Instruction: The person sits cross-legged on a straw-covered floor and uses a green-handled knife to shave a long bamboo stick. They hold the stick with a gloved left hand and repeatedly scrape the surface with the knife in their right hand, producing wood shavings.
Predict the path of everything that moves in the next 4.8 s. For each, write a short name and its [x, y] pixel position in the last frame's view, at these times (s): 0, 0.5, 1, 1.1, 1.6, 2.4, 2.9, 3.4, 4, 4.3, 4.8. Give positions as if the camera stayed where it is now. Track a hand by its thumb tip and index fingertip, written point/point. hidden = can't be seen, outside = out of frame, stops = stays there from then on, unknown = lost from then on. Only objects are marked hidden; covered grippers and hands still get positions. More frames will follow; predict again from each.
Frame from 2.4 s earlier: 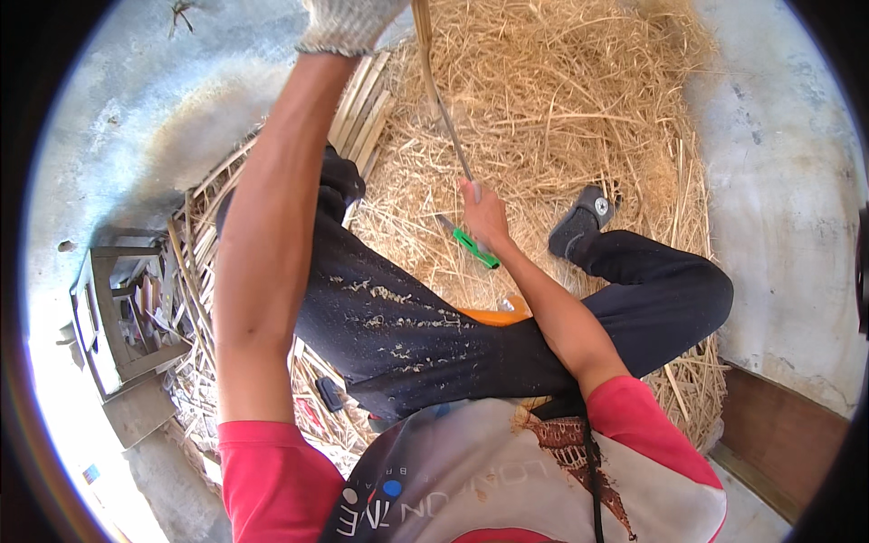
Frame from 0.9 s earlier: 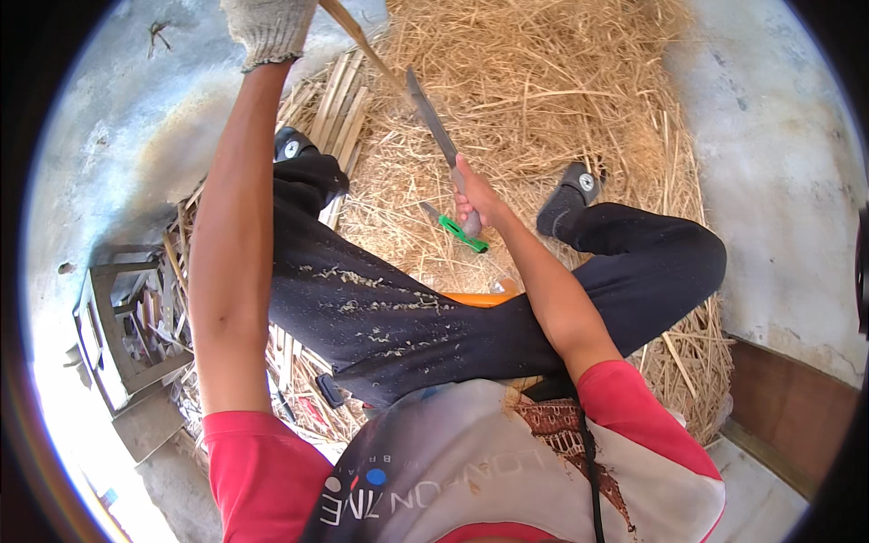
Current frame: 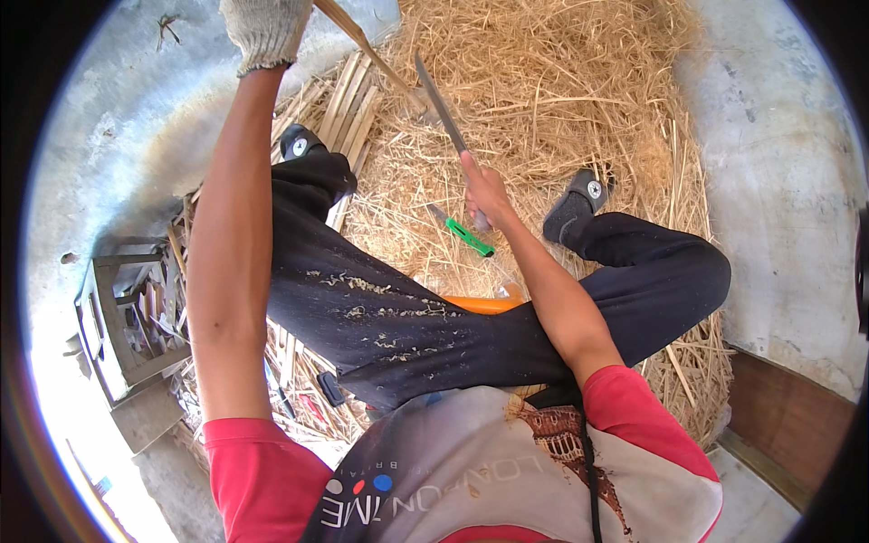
long bamboo strip: [339, 19] [335, 19] [346, 22] [341, 28] [354, 37] [356, 34] [354, 28] [357, 39] [347, 40] [358, 39] [317, 44]
long steel machete knife: [454, 133] [451, 153] [442, 144] [437, 145] [418, 135] [438, 143] [442, 154] [444, 148] [447, 106] [453, 156] [448, 171]
left hand: outside outside outside outside outside outside outside outside outside outside outside/[280, 17]
right hand: [467, 150]/[468, 183] [459, 176]/[464, 208] [446, 168]/[447, 201] [442, 163]/[445, 198] [419, 159]/[428, 184] [435, 185]/[444, 190] [440, 187]/[450, 187] [445, 177]/[451, 183] [439, 162]/[447, 169] [450, 195]/[452, 199] [447, 197]/[451, 197]

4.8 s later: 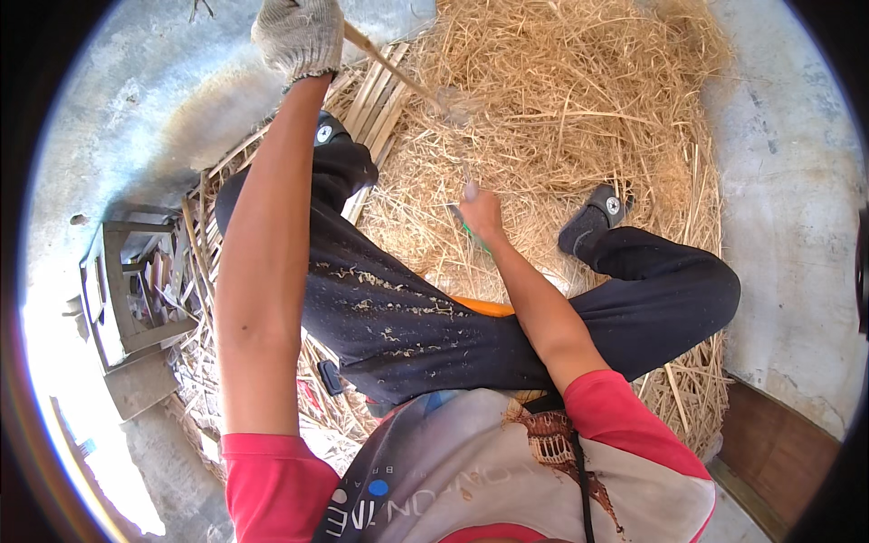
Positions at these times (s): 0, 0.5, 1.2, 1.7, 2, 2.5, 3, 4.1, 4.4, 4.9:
long bamboo strip: [353, 35] [354, 31] [355, 38] [361, 36] [367, 39] [355, 29] [371, 6] [400, 27] [383, 28] [397, 18]
long steel machete knife: [468, 174] [466, 161] [464, 158] [452, 163] [452, 170] [471, 166] [477, 128] [469, 144] [460, 146] [474, 159]
left hand: outside/[318, 5] outside outside outside outside outside outside outside outside outside
right hand: [466, 200]/[470, 200] [461, 198]/[466, 204] [460, 200]/[463, 204] [453, 213]/[457, 214] [447, 212]/[453, 214] [468, 207]/[473, 211] [469, 184]/[473, 190] [464, 193]/[465, 197] [454, 194]/[458, 201] [470, 203]/[476, 206]

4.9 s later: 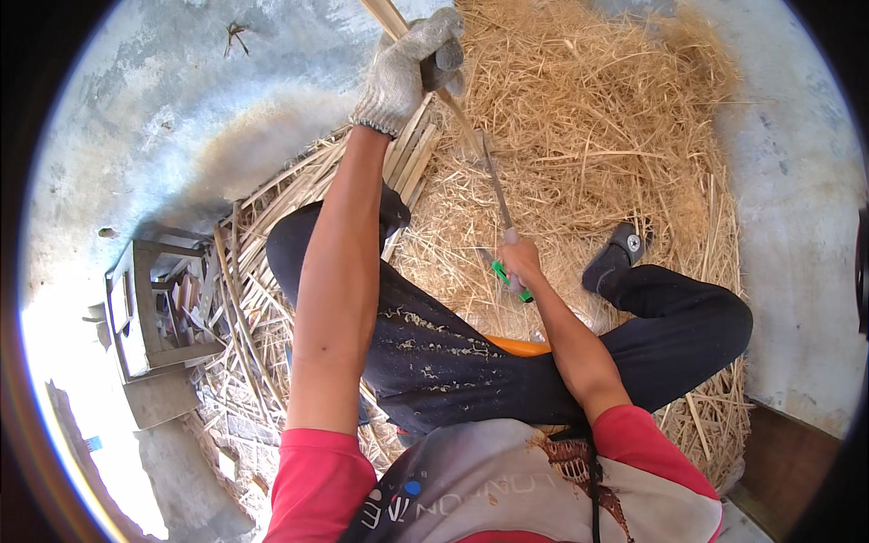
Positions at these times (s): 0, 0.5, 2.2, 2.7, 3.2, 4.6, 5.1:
long bamboo strip: [432, 76] [426, 81] hidden hidden hidden [403, 58] [389, 59]
long steel machete knife: [501, 204] [496, 204] [523, 287] [523, 287] [523, 287] [487, 194] [490, 209]
right hand: [498, 245]/[503, 248] [499, 248]/[505, 251] outside outside [531, 363]/[531, 337] [490, 230]/[491, 256] [478, 222]/[485, 245]

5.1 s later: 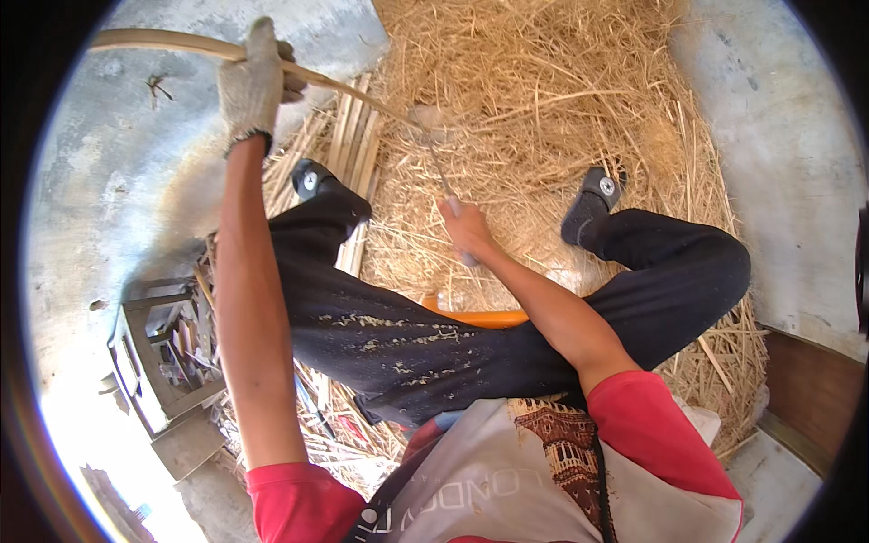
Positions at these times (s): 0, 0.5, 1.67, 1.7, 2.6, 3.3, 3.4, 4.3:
long bamboo strip: [288, 68] [275, 78] [158, 164] [158, 163] [173, 152] [256, 77] [276, 70] [296, 73]
long steel machete knife: [444, 183] [445, 175] [486, 134] [484, 134] [469, 172] [462, 137] [450, 155] [452, 161]
left hand: [267, 24]/[286, 57] [258, 34]/[279, 66] [67, 210]/[105, 194] [66, 213]/[103, 200] [71, 237]/[98, 221] [254, 34]/[270, 44] [275, 33]/[285, 42] [290, 46]/[283, 47]
right hand: [432, 200]/[446, 221] [444, 199]/[452, 217] [498, 163]/[493, 193] [496, 163]/[491, 193] [474, 199]/[479, 217] [471, 187]/[472, 191] [461, 202]/[463, 206] [458, 202]/[463, 211]

